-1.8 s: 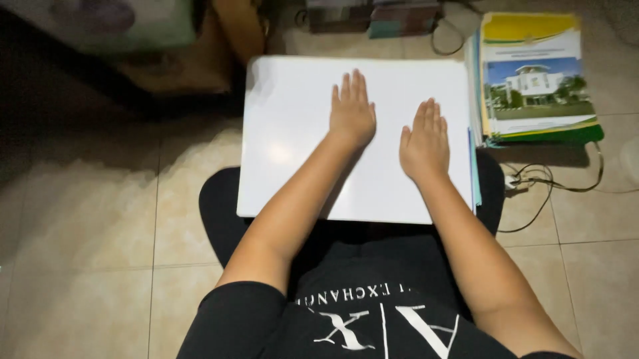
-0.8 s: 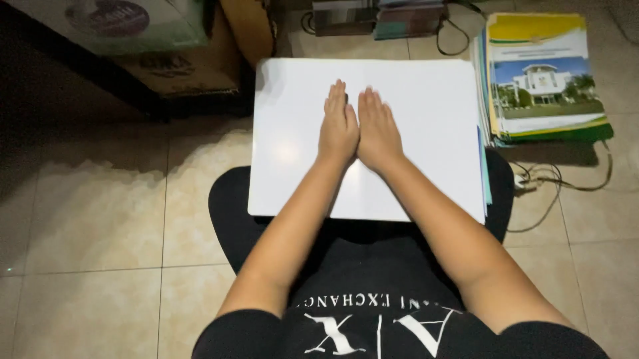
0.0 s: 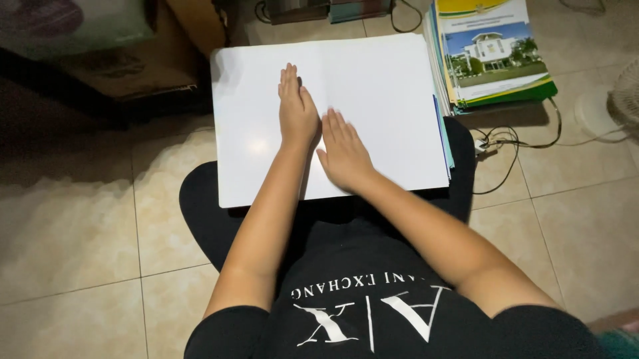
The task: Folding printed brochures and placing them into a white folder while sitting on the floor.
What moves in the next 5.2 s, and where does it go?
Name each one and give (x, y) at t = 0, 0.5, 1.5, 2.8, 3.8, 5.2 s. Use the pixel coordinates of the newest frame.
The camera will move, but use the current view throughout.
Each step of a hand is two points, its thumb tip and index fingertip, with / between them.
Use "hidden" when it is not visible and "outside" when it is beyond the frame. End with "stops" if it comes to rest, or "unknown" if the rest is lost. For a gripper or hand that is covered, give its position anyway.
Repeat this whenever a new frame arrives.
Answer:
yellow and green printed brochure: (491, 46) (491, 46) (491, 46) (483, 42) (391, 98) (367, 92)
left hand: (301, 90)/(294, 67) (300, 97)/(295, 76) (335, 90)/(320, 63) (314, 106)/(315, 79) (336, 110)/(329, 81) (337, 109)/(339, 91)
right hand: (319, 149)/(326, 117) (346, 72)/(365, 52) (354, 111)/(372, 86) (498, 71)/(496, 69) (449, 137)/(453, 124) (382, 142)/(381, 127)

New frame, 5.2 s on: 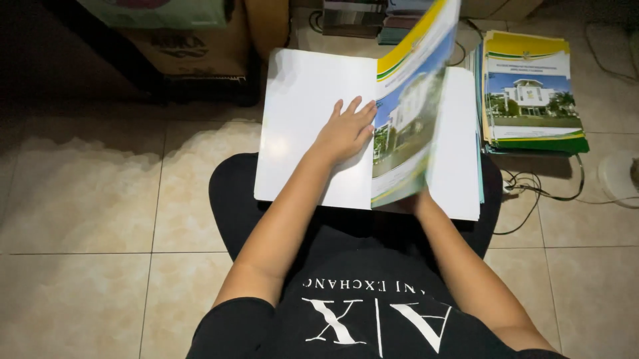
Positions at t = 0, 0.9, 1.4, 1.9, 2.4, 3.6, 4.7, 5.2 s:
yellow and green printed brochure: (407, 115) (359, 130) (364, 130) (366, 126) (366, 127) (360, 130) (366, 117) (363, 117)
left hand: (373, 126)/(377, 109) (352, 116)/(350, 91) (355, 112)/(349, 89) (346, 113)/(348, 87) (343, 114)/(332, 90) (348, 122)/(341, 98) (338, 102)/(329, 74) (335, 112)/(324, 78)
right hand: (407, 165)/(407, 151) (358, 146)/(360, 120) (358, 111)/(367, 86) (360, 100)/(373, 74) (404, 112)/(421, 90) (393, 113)/(406, 95) (355, 169)/(365, 141) (363, 62)/(379, 38)

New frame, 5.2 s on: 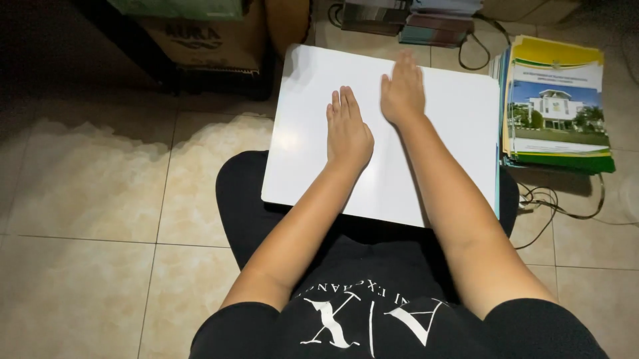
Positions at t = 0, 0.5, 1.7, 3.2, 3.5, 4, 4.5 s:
yellow and green printed brochure: (383, 136) (381, 137) (383, 135) (361, 138) stops
yellow and green printed brochure: (557, 102) (557, 102) (557, 102) (557, 102) (563, 113) (507, 115) (446, 152)
left hand: (355, 129)/(346, 93) (387, 146)/(379, 117) (367, 114)/(355, 89) (366, 120)/(368, 92) (368, 119)/(371, 93) (364, 121)/(366, 97) (368, 118)/(372, 101)
right hand: (388, 78)/(406, 53) (420, 142)/(441, 121) (379, 180)/(390, 150) (504, 155)/(516, 149) (513, 155)/(514, 153) (491, 181)/(496, 183) (500, 196)/(507, 185)

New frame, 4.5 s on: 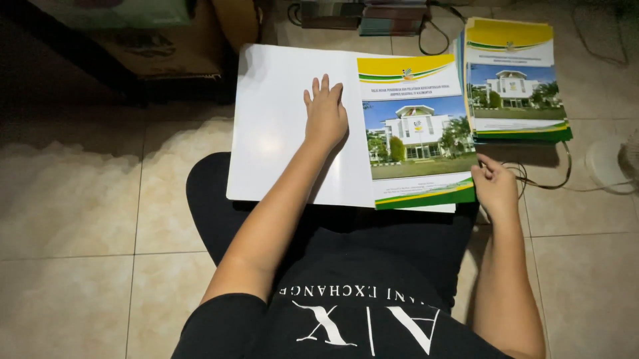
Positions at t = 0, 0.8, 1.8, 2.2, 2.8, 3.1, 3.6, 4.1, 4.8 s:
yellow and green printed brochure: (415, 130) (405, 131) (344, 104) (338, 120) (347, 130) (344, 108) (347, 130) (345, 117) (347, 120)
left hand: (336, 103)/(339, 86) (363, 138)/(359, 103) (279, 96)/(279, 64) (356, 101)/(356, 80) (337, 108)/(340, 86) (329, 83)/(328, 61) (337, 97)/(336, 84) (327, 92)/(329, 68) (360, 137)/(356, 112)
right hand: (473, 170)/(479, 158) (458, 177)/(462, 159) (355, 156)/(359, 125) (352, 156)/(349, 124) (344, 115)/(352, 92) (342, 137)/(349, 107) (342, 94)/(352, 69) (338, 121)/(349, 95) (399, 113)/(415, 96)

